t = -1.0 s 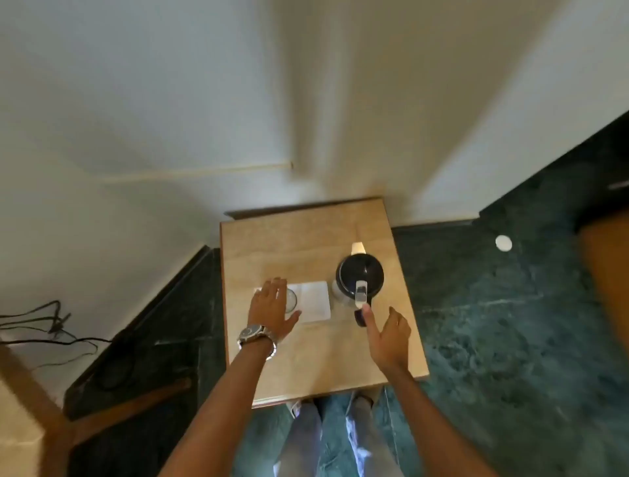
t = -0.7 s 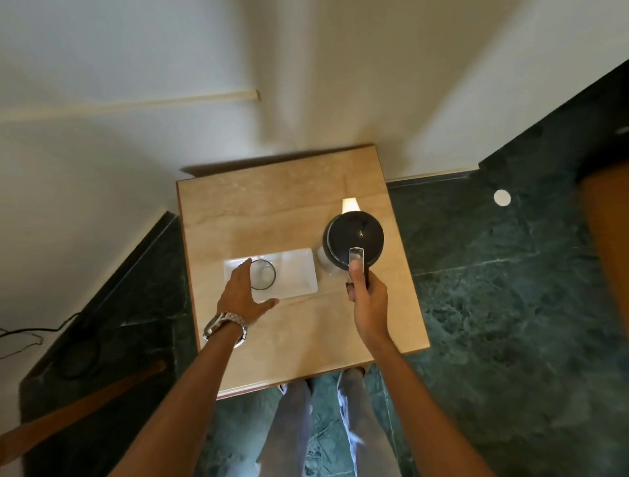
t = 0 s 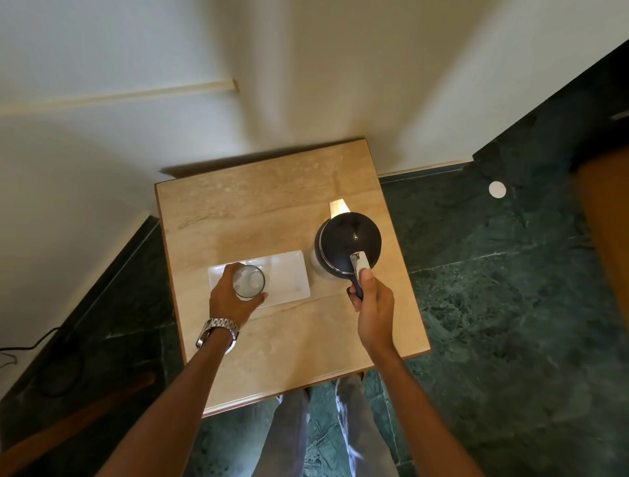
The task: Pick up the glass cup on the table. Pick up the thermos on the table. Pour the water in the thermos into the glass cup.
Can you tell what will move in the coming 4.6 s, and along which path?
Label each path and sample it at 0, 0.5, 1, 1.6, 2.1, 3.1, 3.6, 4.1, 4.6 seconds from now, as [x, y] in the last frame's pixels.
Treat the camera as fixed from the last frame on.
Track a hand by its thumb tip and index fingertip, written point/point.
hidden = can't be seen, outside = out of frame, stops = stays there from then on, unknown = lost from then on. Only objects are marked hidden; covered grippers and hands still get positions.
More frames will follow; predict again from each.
clear glass cup: [249, 282] [263, 284] [212, 371] [144, 432] [137, 443] [114, 455] [101, 471] outside outside
steel thermos with black lid: [345, 248] [363, 278] [441, 447] [437, 461] [418, 439] [359, 366] [350, 399] outside hidden
left hand: [269, 295]/[245, 270] [284, 302]/[261, 266] [279, 380]/[236, 284] [243, 417]/[197, 303] [249, 418]/[198, 309] [234, 425]/[186, 322] [223, 438]/[167, 329] [233, 444]/[177, 337] [231, 455]/[173, 345]
right hand: [365, 269]/[347, 283] [405, 289]/[395, 316] [587, 442]/[579, 475] unknown

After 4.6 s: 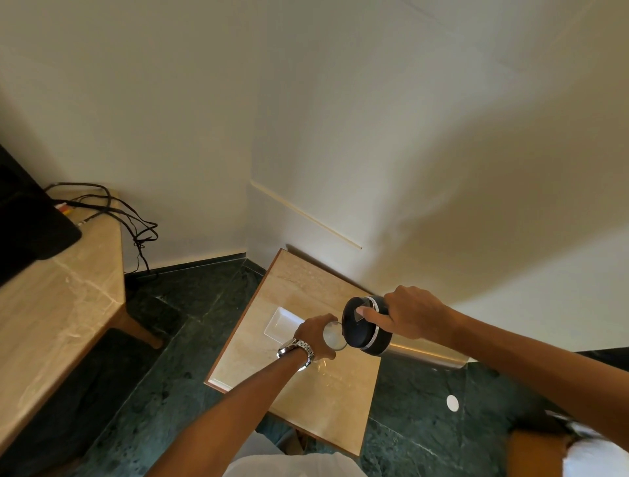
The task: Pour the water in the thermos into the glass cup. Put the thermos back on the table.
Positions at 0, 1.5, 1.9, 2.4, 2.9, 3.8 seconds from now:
clear glass cup: [334, 335] [336, 326] [337, 326] [338, 324] [338, 322] [305, 328]
steel thermos with black lid: [401, 338] [406, 336] [407, 335] [408, 338] [401, 357] [369, 348]
left hand: [340, 355]/[336, 321] [345, 347]/[341, 314] [344, 347]/[339, 313] [349, 343]/[340, 312] [348, 341]/[340, 307] [310, 344]/[308, 320]
right hand: [360, 307]/[377, 308] [362, 299]/[383, 304] [365, 299]/[392, 310] [374, 301]/[403, 317] [407, 327]/[414, 353] [393, 367]/[374, 361]

